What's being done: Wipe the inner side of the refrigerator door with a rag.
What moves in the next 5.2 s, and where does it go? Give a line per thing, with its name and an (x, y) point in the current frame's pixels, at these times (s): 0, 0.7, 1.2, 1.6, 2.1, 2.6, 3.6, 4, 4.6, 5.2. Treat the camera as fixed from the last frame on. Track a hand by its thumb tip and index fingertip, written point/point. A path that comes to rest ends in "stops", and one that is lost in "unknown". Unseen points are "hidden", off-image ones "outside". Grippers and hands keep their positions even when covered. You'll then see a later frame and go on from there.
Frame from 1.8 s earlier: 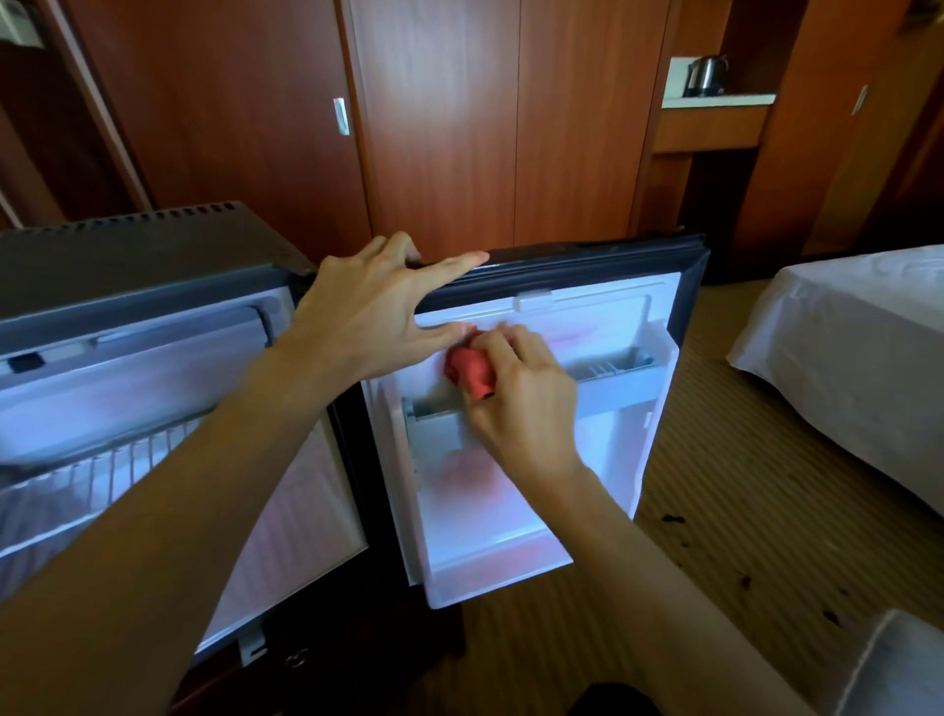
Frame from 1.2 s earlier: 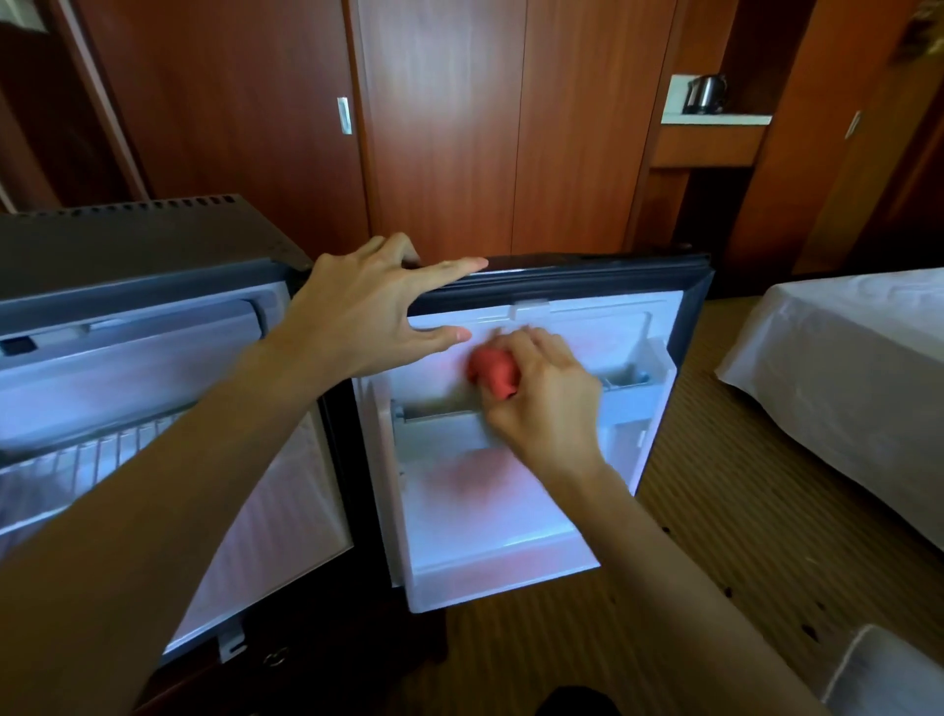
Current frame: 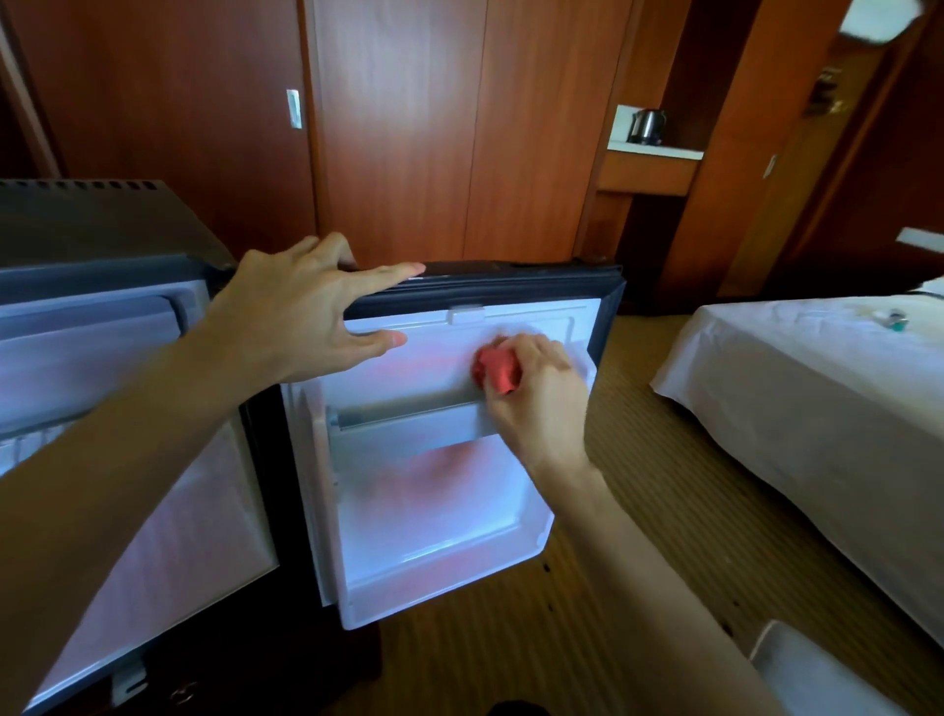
red rag: (497, 368) (502, 355) (491, 362) (495, 360) (499, 342) (459, 371) (451, 369) (461, 354) (448, 355) (419, 366)
right hand: (500, 363)/(503, 359) (487, 358)/(499, 345) (474, 375)/(490, 360) (487, 364)/(488, 347) (488, 340)/(494, 333) (452, 367)/(454, 357) (445, 356)/(448, 354) (452, 345)/(459, 340) (437, 346)/(445, 345) (411, 359)/(420, 359)

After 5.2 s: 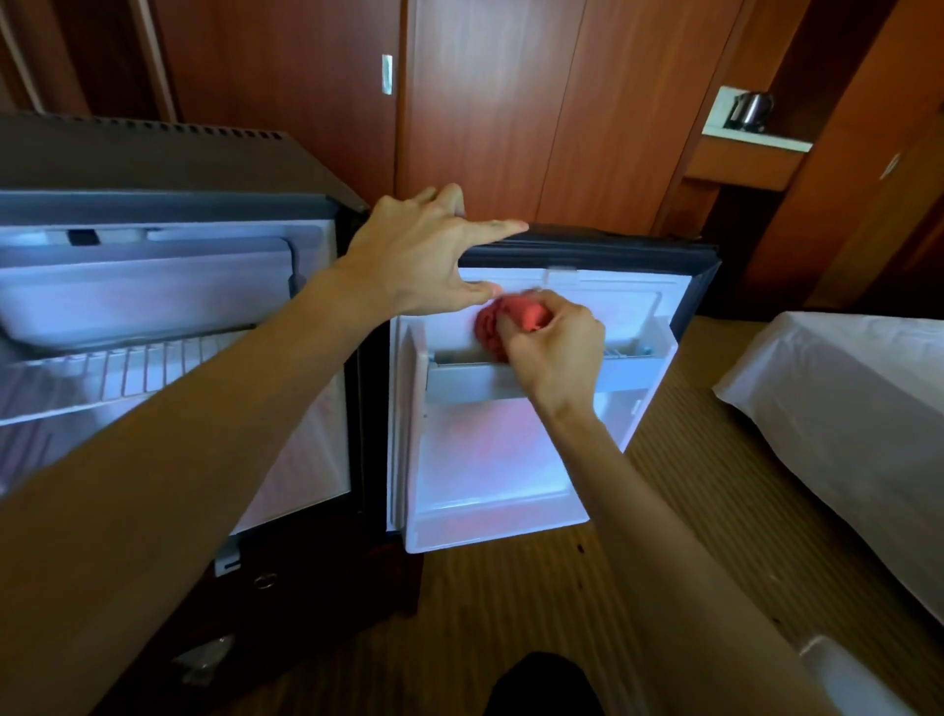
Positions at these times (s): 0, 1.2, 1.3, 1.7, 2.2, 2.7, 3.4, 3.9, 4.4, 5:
red rag: (510, 319) (609, 343) (602, 341) (619, 339) (555, 343) (556, 329) (488, 335) (529, 333) (564, 347) (593, 326)
right hand: (504, 312)/(512, 313) (591, 340)/(620, 337) (577, 339)/(617, 337) (600, 329)/(620, 347) (543, 341)/(555, 326) (551, 327)/(559, 318) (479, 339)/(482, 317) (533, 330)/(540, 314) (549, 344)/(573, 348) (589, 341)/(583, 311)

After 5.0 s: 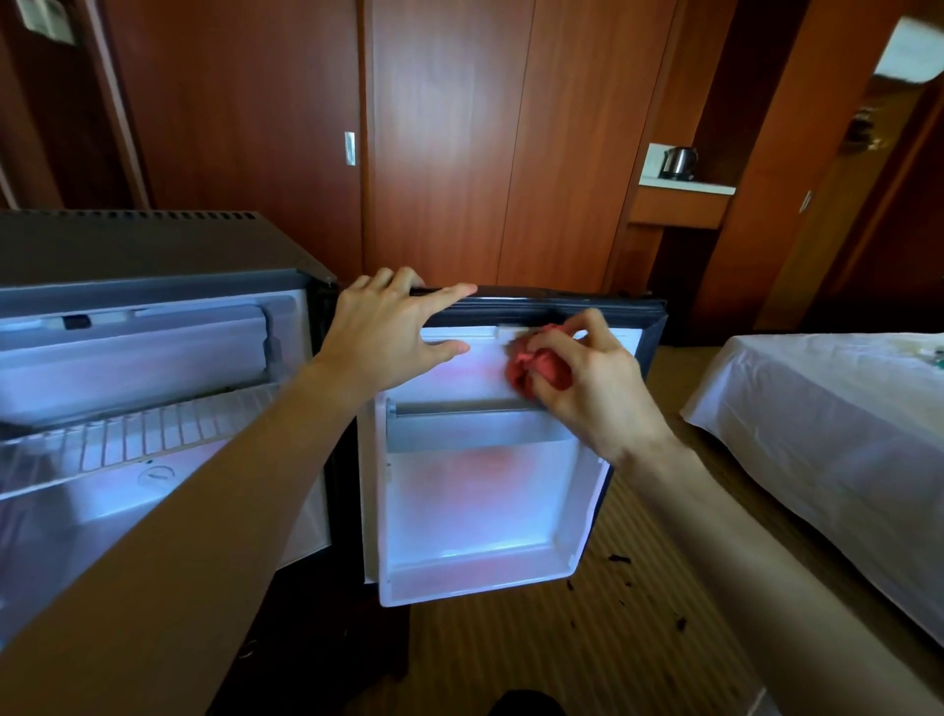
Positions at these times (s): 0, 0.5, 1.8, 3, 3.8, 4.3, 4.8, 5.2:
red rag: (537, 365) (486, 375) (533, 377) (496, 377) (465, 381) (462, 381) (459, 379) (514, 376)
right hand: (535, 377)/(527, 353) (466, 383)/(466, 371) (530, 369)/(528, 360) (488, 373)/(488, 360) (455, 384)/(451, 366) (450, 378)/(451, 367) (449, 376)/(450, 364) (509, 368)/(510, 360)

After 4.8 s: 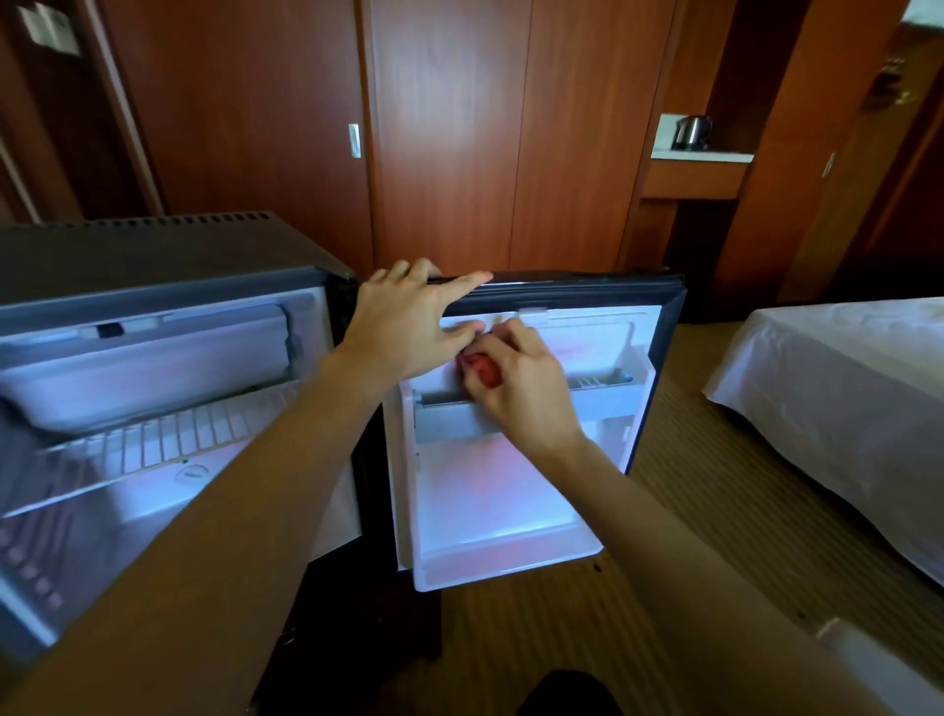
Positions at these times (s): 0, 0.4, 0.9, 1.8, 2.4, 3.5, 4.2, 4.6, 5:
red rag: (481, 368) (537, 363) (584, 353) (498, 367) (523, 361) (541, 482) (493, 462) (481, 472) (510, 458)
left hand: (477, 322)/(480, 269) (477, 323)/(479, 271) (478, 320)/(478, 269) (477, 319)/(481, 265) (473, 320)/(480, 265) (479, 443)/(479, 399) (489, 411)/(477, 382) stops
right hand: (472, 366)/(472, 353) (531, 355)/(532, 346) (579, 342)/(580, 335) (487, 360)/(489, 349) (511, 353)/(512, 346) (536, 464)/(534, 456) (473, 479)/(466, 451) (460, 480)/(457, 461) (499, 447)/(507, 438)

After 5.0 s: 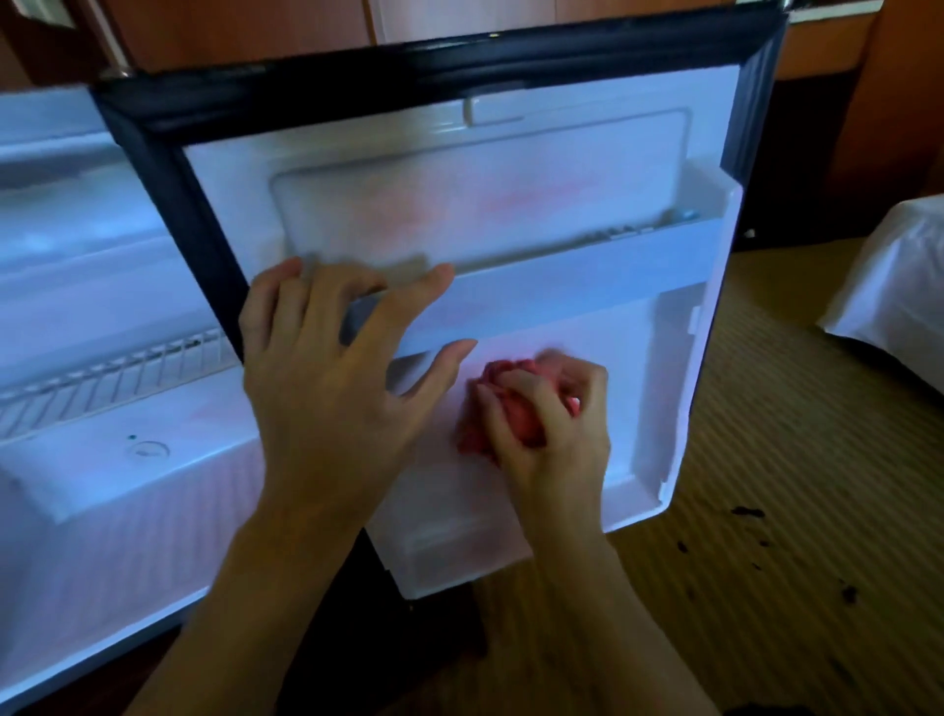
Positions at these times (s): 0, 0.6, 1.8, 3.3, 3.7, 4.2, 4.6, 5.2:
red rag: (512, 407) (445, 432) (483, 457) (503, 438) (506, 420) (495, 475) (485, 517) (507, 530)
left hand: (452, 323)/(410, 271) (456, 325)/(410, 271) (452, 329)/(402, 271) (443, 327)/(406, 272) (440, 329)/(404, 275) (435, 341)/(399, 278) (425, 357)/(391, 286) (417, 361)/(382, 291)
right hand: (492, 391)/(504, 375) (426, 418)/(442, 392) (470, 450)/(477, 432) (501, 413)/(507, 406) (504, 393)/(513, 390) (478, 450)/(484, 443) (452, 521)/(450, 496) (472, 536)/(469, 518)

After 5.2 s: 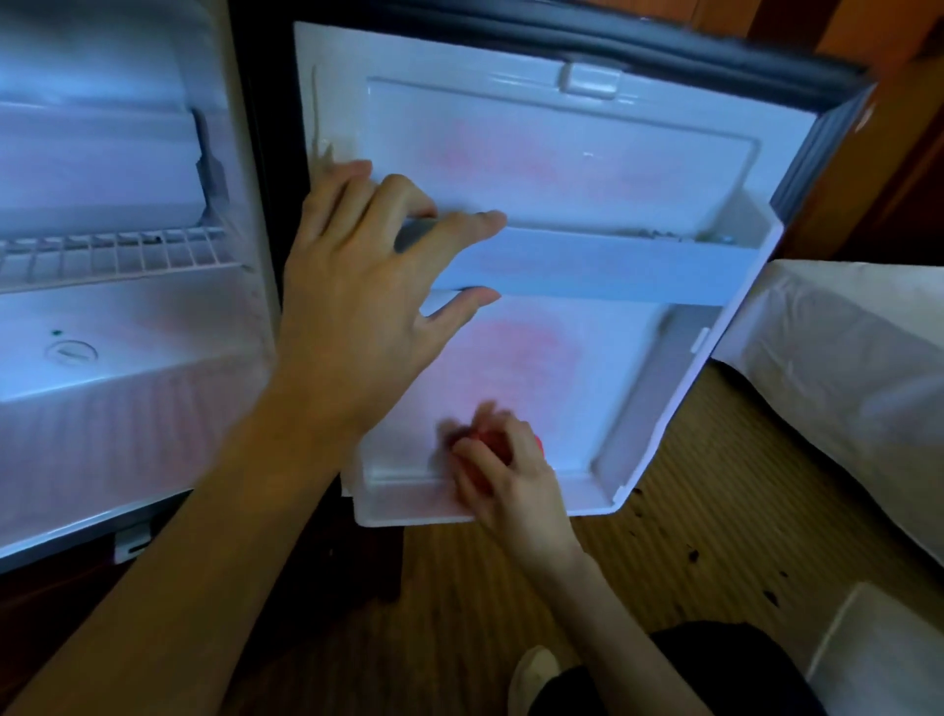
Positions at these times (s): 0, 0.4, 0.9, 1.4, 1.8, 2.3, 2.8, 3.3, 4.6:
red rag: (491, 452) (483, 434) (504, 411) (528, 397) (564, 365) (531, 380) (521, 392) (518, 405) (439, 444)
right hand: (459, 455)/(458, 439) (467, 430)/(468, 411) (501, 394)/(509, 381) (518, 378)/(526, 366) (562, 342)/(570, 338) (526, 359)/(530, 350) (517, 373)/(521, 364) (511, 398)/(513, 386) (424, 439)/(428, 431)

